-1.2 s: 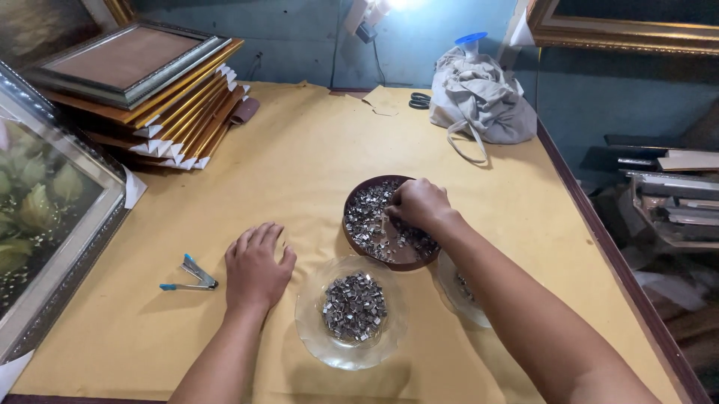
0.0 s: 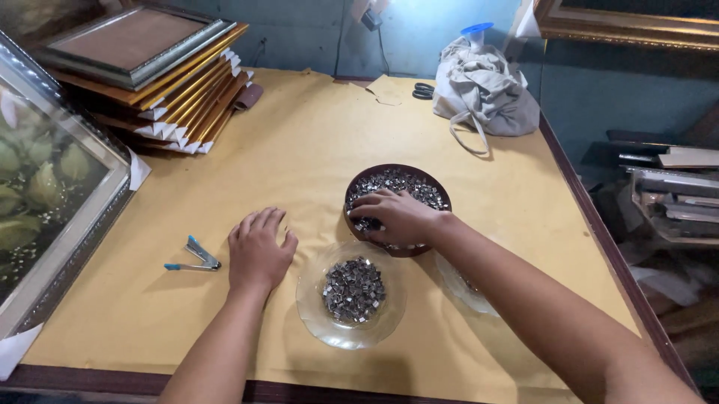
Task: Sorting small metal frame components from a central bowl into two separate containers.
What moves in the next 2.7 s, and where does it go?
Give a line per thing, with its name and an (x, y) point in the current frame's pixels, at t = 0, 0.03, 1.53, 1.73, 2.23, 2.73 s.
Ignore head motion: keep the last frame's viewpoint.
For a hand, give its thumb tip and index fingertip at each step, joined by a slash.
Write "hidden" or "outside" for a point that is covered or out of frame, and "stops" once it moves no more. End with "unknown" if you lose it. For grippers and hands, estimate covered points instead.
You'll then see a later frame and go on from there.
small metal frame clips: hidden hidden (408, 210) (399, 223) (404, 209) (399, 207)
right hand: (365, 234)/(351, 216) (366, 235)/(350, 217) (395, 220)/(399, 212) (393, 229)/(392, 226) (388, 225)/(393, 216) (395, 217)/(395, 211)

